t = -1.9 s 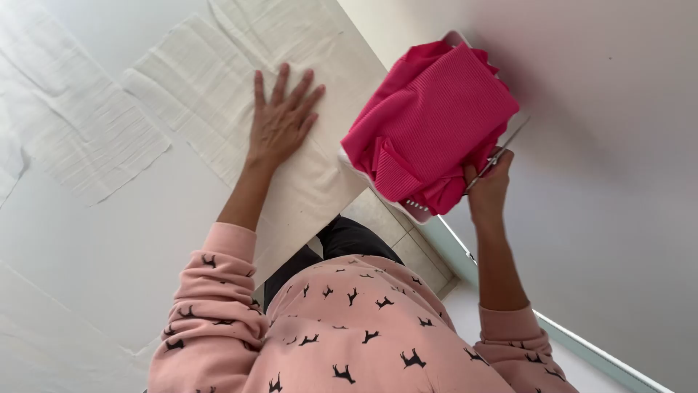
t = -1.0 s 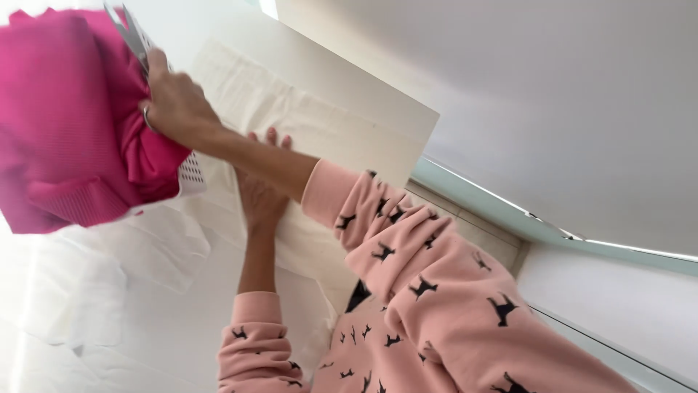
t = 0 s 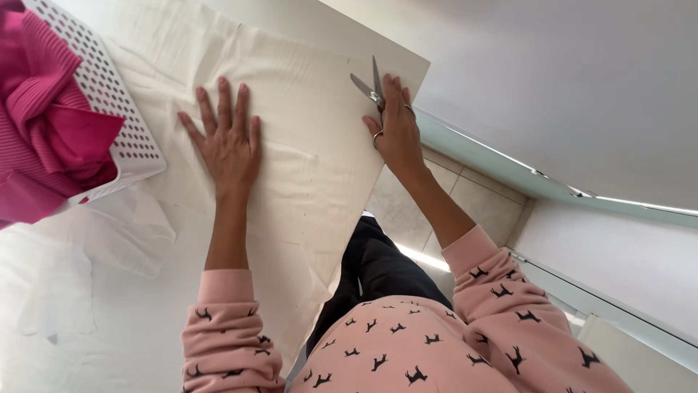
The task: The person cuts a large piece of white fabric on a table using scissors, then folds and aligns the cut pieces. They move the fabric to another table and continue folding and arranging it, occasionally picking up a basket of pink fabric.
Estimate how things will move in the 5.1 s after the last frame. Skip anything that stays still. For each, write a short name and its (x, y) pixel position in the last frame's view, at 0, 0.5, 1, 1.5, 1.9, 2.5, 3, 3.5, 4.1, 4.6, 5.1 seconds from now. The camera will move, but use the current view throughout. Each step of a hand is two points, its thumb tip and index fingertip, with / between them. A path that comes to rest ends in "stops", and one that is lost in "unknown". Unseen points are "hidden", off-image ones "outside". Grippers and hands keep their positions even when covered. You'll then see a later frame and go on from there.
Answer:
metal scissors: (377, 98) (298, 297) (294, 279) (297, 271) (296, 271) (298, 263) (298, 255) (299, 243) (297, 234) (297, 221) (298, 213)
right hand: (360, 114)/(386, 77) (284, 312)/(286, 318) (271, 289)/(281, 299) (274, 283)/(283, 293) (273, 284)/(282, 293) (275, 274)/(284, 286) (275, 266)/(286, 277) (276, 251)/(286, 266) (275, 242)/(284, 258) (275, 225)/(283, 244) (276, 219)/(286, 239)

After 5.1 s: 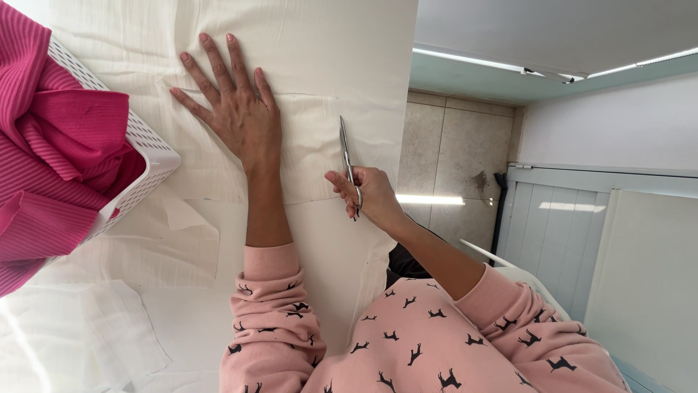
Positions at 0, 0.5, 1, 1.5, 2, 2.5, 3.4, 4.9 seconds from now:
metal scissors: (348, 164) (346, 156) (343, 141) (342, 127) (341, 115) (341, 101) (343, 70) (351, 39)
right hand: (328, 176)/(342, 197) (327, 168)/(339, 185) (321, 147)/(332, 174) (320, 132)/(331, 158) (316, 118)/(329, 144) (318, 101)/(328, 126) (316, 64)/(327, 99) (326, 27)/(331, 70)

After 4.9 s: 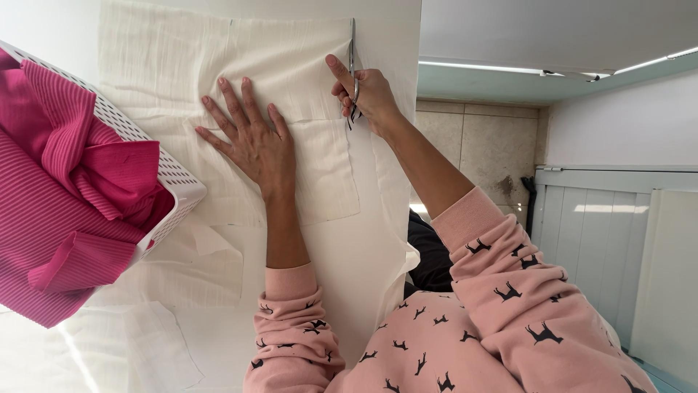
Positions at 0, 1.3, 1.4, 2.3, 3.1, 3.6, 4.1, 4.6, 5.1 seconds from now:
white basket of pink fabric: (85, 186) (85, 186) (85, 186) (85, 186) outside outside (22, 197) stops
metal scissors: (353, 69) (358, 65) (362, 62) (345, 31) hidden hidden (353, 47) stops
white fabric rectangle: (251, 171) (251, 171) (251, 171) (251, 171) (251, 171) (251, 171) (285, 159) (277, 163) (277, 163)
white fabric rectangle: (118, 349) (118, 349) (118, 349) (118, 349) outside (193, 370) (288, 342) (299, 321) (361, 366)
white fabric rectangle: (166, 269) (166, 269) (166, 269) (166, 269) (166, 269) (138, 327) (188, 361) (251, 390) (251, 390)
left hand: (271, 105)/(242, 79) (271, 106)/(243, 79) (273, 104)/(244, 75) (274, 268)/(242, 262) outside (238, 296)/(233, 298) (271, 295)/(240, 296) (250, 384)/(255, 385) outside
right hand: (329, 61)/(337, 98) (335, 53)/(344, 85) (335, 64)/(350, 91) (334, 89)/(318, 57) outside outside (339, 208)/(305, 181) (345, 264)/(316, 252) (394, 326)/(329, 317)

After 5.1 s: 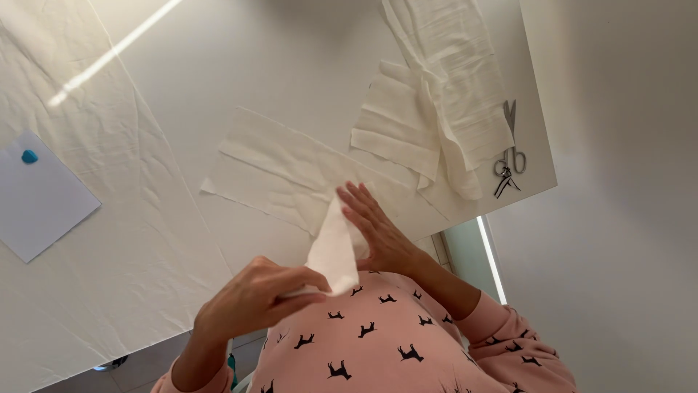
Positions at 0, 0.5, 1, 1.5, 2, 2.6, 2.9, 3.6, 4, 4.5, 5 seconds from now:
white fabric rectangle: (401, 126) (401, 126) (401, 126) (401, 126) (401, 126) (398, 132) (424, 142) (333, 222) (308, 193) (310, 188) (312, 194)
white fabric rectangle: (334, 251) (303, 220) (313, 177) (303, 185) stops
left hand: (321, 304)/(319, 298) (210, 157)/(199, 147) (231, 147)/(230, 133) (216, 166)/(226, 135) (251, 147)/(248, 142) (352, 85)/(345, 80) (420, 136)/(448, 107) (262, 210)/(291, 191) (279, 187)/(273, 171) (225, 158)/(232, 147) (242, 180)/(233, 146)
right hand: (333, 273)/(340, 213) (400, 223)/(400, 223) (378, 197)/(382, 204) (385, 192)/(385, 194) (371, 206)/(378, 200) (473, 225)/(480, 219) (478, 182)/(424, 140) (381, 235)/(369, 228) (363, 224)/(377, 199) (396, 210)/(380, 203) (391, 203)/(384, 208)

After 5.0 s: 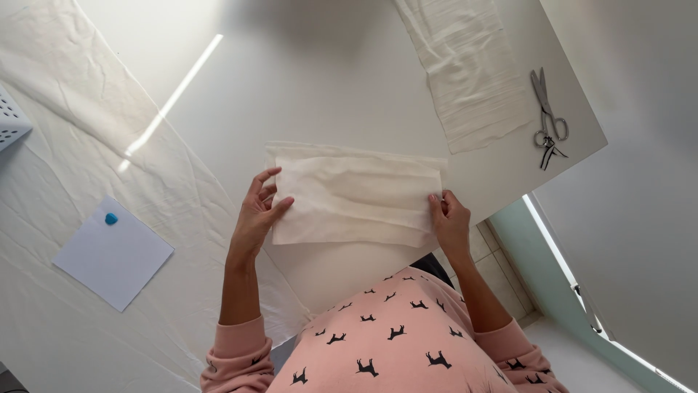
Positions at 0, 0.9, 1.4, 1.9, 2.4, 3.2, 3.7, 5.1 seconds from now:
white fabric rectangle: (357, 201) (355, 191) (327, 112) (310, 99) (308, 94) (305, 94) (306, 96) (318, 79)
left hand: (291, 201)/(277, 171) (280, 194)/(284, 190) (220, 124)/(222, 94) (220, 81)/(205, 62) (225, 79)/(218, 71) (221, 68)/(222, 61) (219, 78)/(226, 73) (242, 57)/(242, 27)
right hand: (435, 195)/(429, 201) (424, 192)/(433, 184) (435, 87)/(441, 71) (399, 42)/(396, 35) (381, 30)/(378, 28) (239, 64)/(223, 47) (267, 65)/(259, 67) (258, 53)/(265, 49)

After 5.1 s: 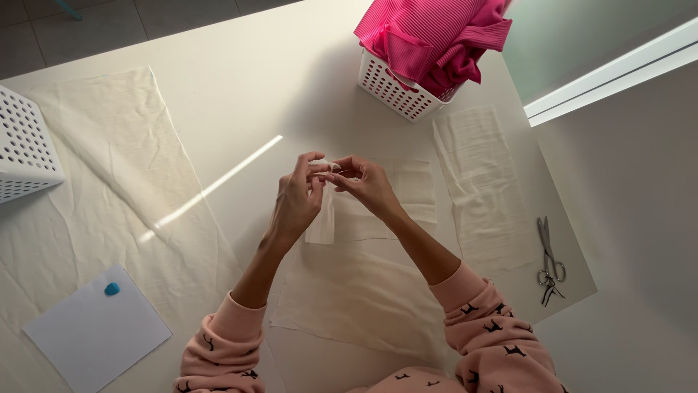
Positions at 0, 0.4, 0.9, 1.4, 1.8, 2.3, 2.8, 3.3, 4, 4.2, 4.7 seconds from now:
white fabric rectangle: (371, 204) (376, 201) (389, 205) stops
left hand: (314, 179)/(322, 156) (373, 167)/(376, 161) (396, 167)/(399, 171) (391, 167)/(394, 170) (386, 165)/(388, 168) (394, 171)/(400, 171) (397, 170)/(402, 173) (400, 168)/(403, 172) (390, 158)/(391, 155) (390, 159)/(386, 145) (398, 164)/(400, 154)
right hand: (326, 176)/(329, 169) (378, 167)/(376, 166) (411, 168)/(408, 173) (408, 168)/(405, 173) (406, 169)/(399, 171) (401, 172)/(392, 173) (404, 172)/(392, 177) (405, 174)/(392, 175) (391, 187)/(387, 192) (392, 186)/(389, 189) (394, 169)/(398, 163)

